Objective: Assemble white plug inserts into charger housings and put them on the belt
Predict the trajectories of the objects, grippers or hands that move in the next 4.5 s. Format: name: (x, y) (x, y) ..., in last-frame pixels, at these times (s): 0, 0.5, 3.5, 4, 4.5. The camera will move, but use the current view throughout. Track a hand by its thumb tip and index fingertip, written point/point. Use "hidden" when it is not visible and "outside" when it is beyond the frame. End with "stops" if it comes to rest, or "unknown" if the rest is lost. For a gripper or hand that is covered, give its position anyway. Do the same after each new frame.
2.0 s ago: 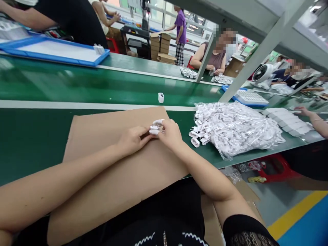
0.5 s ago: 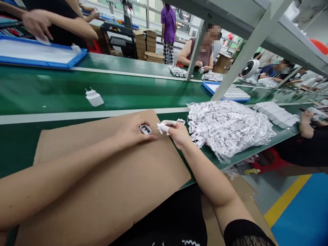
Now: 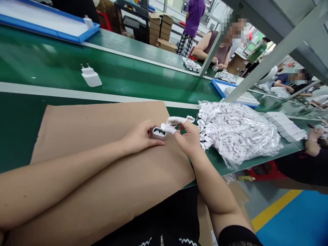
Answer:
white charger housing: (158, 134) (155, 134) (120, 89) (115, 76) (72, 72)
white two-pin plug insert: (166, 128) (159, 131) (128, 90) (115, 69) (64, 63)
right hand: (169, 128)/(167, 118) (167, 134)/(156, 126) (164, 129)/(165, 124) (169, 130)/(166, 122) (169, 121)/(171, 117)

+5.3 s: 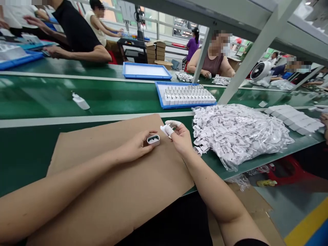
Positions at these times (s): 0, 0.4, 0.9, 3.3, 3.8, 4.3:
white charger housing: (153, 140) (142, 140) (136, 142) (47, 105) hidden hidden
white two-pin plug insert: (166, 130) (172, 133) (163, 140) (34, 106) hidden hidden
left hand: (157, 145)/(158, 132) (156, 148)/(157, 140) (156, 146)/(153, 145) unknown
right hand: (162, 128)/(166, 123) (161, 132)/(164, 122) (160, 141)/(151, 137) unknown

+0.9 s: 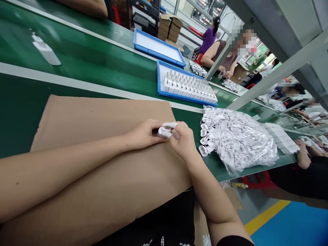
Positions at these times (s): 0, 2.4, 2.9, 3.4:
white charger housing: (162, 133) (34, 52) hidden hidden
white two-pin plug insert: (166, 130) (14, 47) hidden hidden

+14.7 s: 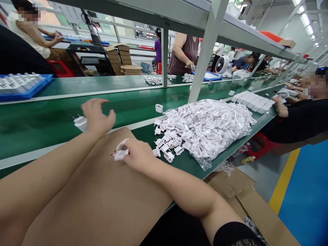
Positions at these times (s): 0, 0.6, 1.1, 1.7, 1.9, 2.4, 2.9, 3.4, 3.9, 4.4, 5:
white charger housing: (159, 108) (152, 112) (111, 157) (86, 166) (83, 167) (80, 169) (80, 170) (97, 167) (85, 176) (72, 120) outside
white two-pin plug insert: (119, 155) (134, 155) (129, 141) (84, 162) (82, 163) (79, 165) (88, 163) (106, 159) (101, 163) (68, 115) outside
left hand: (115, 110)/(108, 102) (154, 115)/(153, 109) (122, 162)/(125, 141) (121, 161)/(121, 159) (121, 161)/(120, 160) (121, 161)/(119, 160) (122, 162)/(121, 159) (116, 161)/(124, 153) (117, 165)/(124, 157) (80, 124)/(77, 119) (107, 151)/(114, 139)
right hand: (123, 155)/(119, 148) (135, 157)/(134, 150) (130, 139)/(130, 137) (127, 154)/(114, 153) (128, 153)/(114, 152) (128, 153)/(114, 153) (128, 152)/(118, 151) (127, 153)/(121, 153) (127, 154)/(117, 151) (121, 145)/(127, 151) (120, 151)/(111, 148)

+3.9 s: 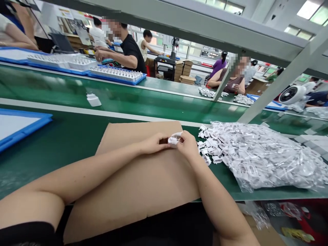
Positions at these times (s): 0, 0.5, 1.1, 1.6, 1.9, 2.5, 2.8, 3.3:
white charger housing: (172, 141) (155, 106) (139, 100) stops
white two-pin plug insert: (175, 139) (155, 103) (139, 96) stops
left hand: (173, 146)/(176, 144) (155, 110)/(154, 107) (171, 134)/(176, 128) (175, 144)/(176, 143) (174, 146)/(175, 145) (172, 146)/(172, 145) (171, 152)/(168, 147) (169, 151)/(166, 148)
right hand: (178, 143)/(172, 137) (178, 134)/(178, 141) (177, 138)/(170, 133) (172, 137)/(167, 144) (172, 139)/(168, 144) (168, 141)/(166, 147) (166, 150)/(168, 154) (164, 148)/(168, 155)

